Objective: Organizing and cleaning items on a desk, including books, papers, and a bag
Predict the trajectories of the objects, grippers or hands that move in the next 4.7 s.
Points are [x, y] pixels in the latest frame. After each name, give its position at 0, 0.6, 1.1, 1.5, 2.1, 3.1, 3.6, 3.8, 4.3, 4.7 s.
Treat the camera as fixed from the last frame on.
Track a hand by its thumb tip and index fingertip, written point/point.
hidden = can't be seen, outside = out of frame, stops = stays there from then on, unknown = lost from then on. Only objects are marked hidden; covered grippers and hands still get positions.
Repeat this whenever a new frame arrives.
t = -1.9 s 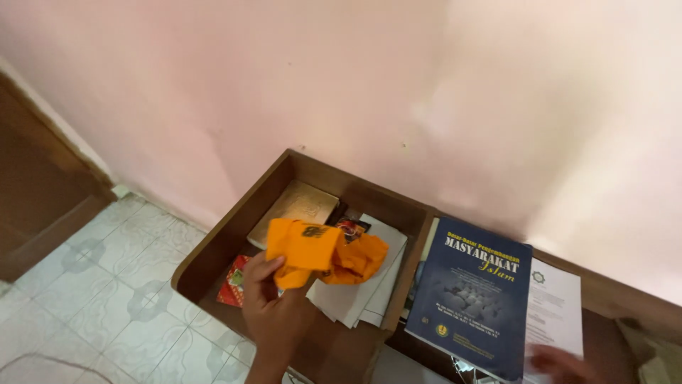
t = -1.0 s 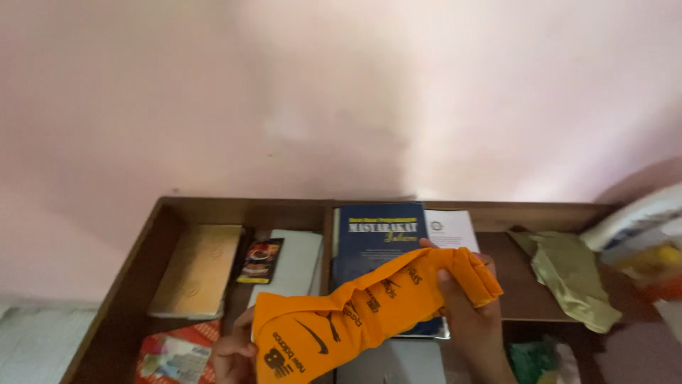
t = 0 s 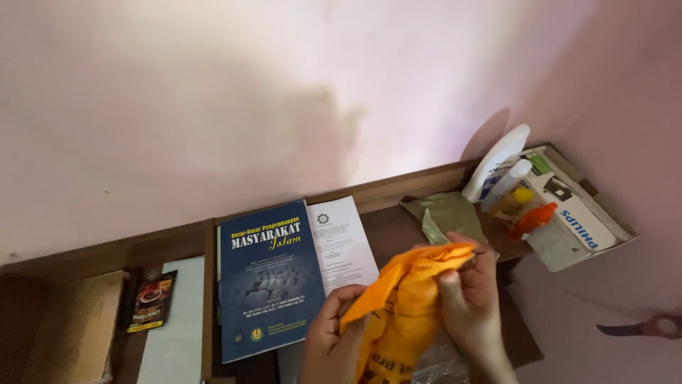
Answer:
orange printed tote bag: [405, 309] [403, 286] [415, 267] [417, 265] [431, 269] [415, 272] [403, 274] [406, 269] [405, 271] [447, 262]
left hand: [365, 307]/[367, 291] [347, 275]/[348, 272] [380, 283]/[374, 269] [357, 268]/[348, 277] [340, 274]/[343, 271] [310, 300]/[306, 290] [288, 303]/[285, 297] [288, 301]/[277, 295] [507, 284]/[486, 267] [536, 276]/[514, 306]
right hand: [445, 271]/[455, 243] [449, 256]/[452, 240] [433, 280]/[469, 244] [488, 240]/[482, 226] [501, 233]/[491, 218] [511, 221]/[492, 210] [502, 226]/[497, 224] [511, 226]/[495, 228] [516, 271]/[511, 265] [545, 262]/[549, 260]

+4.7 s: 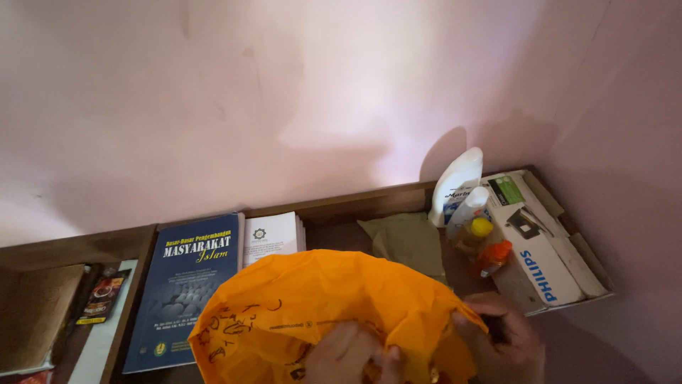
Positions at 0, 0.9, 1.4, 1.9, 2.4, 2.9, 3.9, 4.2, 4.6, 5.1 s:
orange printed tote bag: [330, 302] [341, 330] [373, 328] [409, 319] [332, 297] [306, 289] [274, 293] [288, 293] [262, 311] [286, 319]
left hand: [392, 339]/[375, 369] outside/[466, 380] [404, 361]/[406, 340] [252, 352]/[255, 324] [174, 281]/[200, 274] [172, 262]/[182, 275] [115, 281]/[140, 271] [24, 267]/[99, 233] [263, 246]/[305, 235] [276, 252]/[299, 256]
right hand: [460, 313]/[466, 311] [473, 363]/[453, 335] [459, 379]/[454, 327] [542, 279]/[537, 265] [434, 189]/[428, 183] [405, 194]/[414, 182] [425, 225]/[423, 219] [408, 238]/[399, 231] [352, 254]/[342, 252] [375, 293]/[370, 288]

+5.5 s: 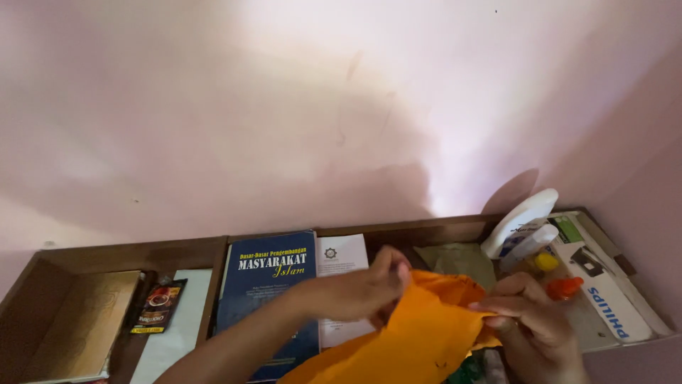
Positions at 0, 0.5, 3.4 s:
orange printed tote bag: [416, 336] [427, 354] outside
left hand: [410, 271]/[408, 280] [439, 310]/[429, 308] outside/[359, 382]
right hand: [487, 314]/[475, 303] [492, 334]/[505, 311] outside

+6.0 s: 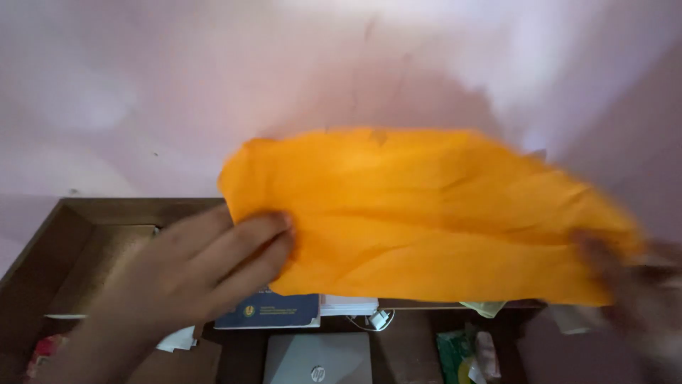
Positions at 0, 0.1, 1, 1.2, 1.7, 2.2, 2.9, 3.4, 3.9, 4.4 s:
orange printed tote bag: [421, 219] [382, 227] [362, 248] [362, 248] [364, 255] [367, 250] [303, 235] [296, 251] [316, 246] [326, 251]
left hand: [267, 238]/[285, 237] [256, 260]/[279, 252] [238, 274]/[253, 270] [233, 273]/[254, 268] [260, 299]/[255, 293] [248, 281]/[251, 255] [379, 338]/[382, 267] [278, 271]/[288, 247] [210, 244]/[230, 237] [223, 221]/[231, 211]
right hand: [591, 260]/[577, 266] [514, 300]/[519, 258] [483, 316]/[476, 291] [485, 318]/[484, 289] [487, 334]/[477, 314] [512, 301]/[507, 279] [422, 316]/[422, 293] [386, 294]/[399, 248] [443, 246]/[449, 225] [372, 324]/[409, 294]

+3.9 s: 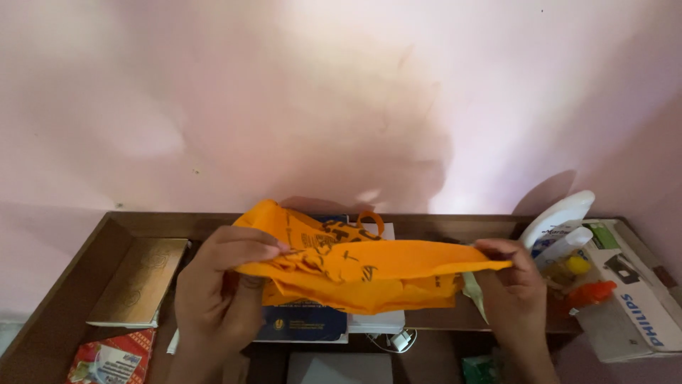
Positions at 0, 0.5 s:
left hand: [253, 260]/[272, 254] [266, 238]/[274, 229]
right hand: [471, 267]/[477, 246] [400, 345]/[439, 315]

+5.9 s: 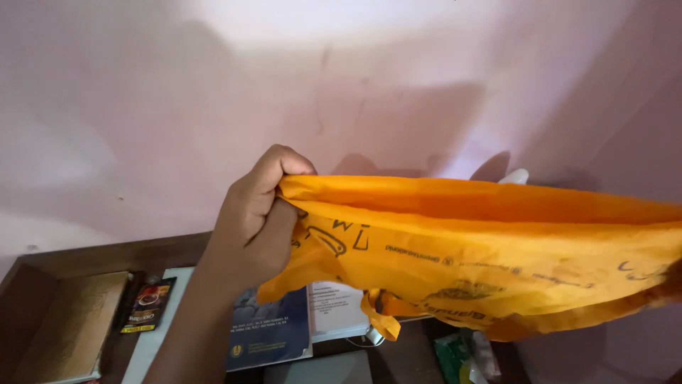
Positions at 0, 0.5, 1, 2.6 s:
orange printed tote bag: [469, 256] [458, 288] [465, 282] [470, 248]
left hand: [287, 196]/[308, 199] [336, 202]/[335, 196] [353, 211]/[358, 192] [480, 280]/[453, 279]

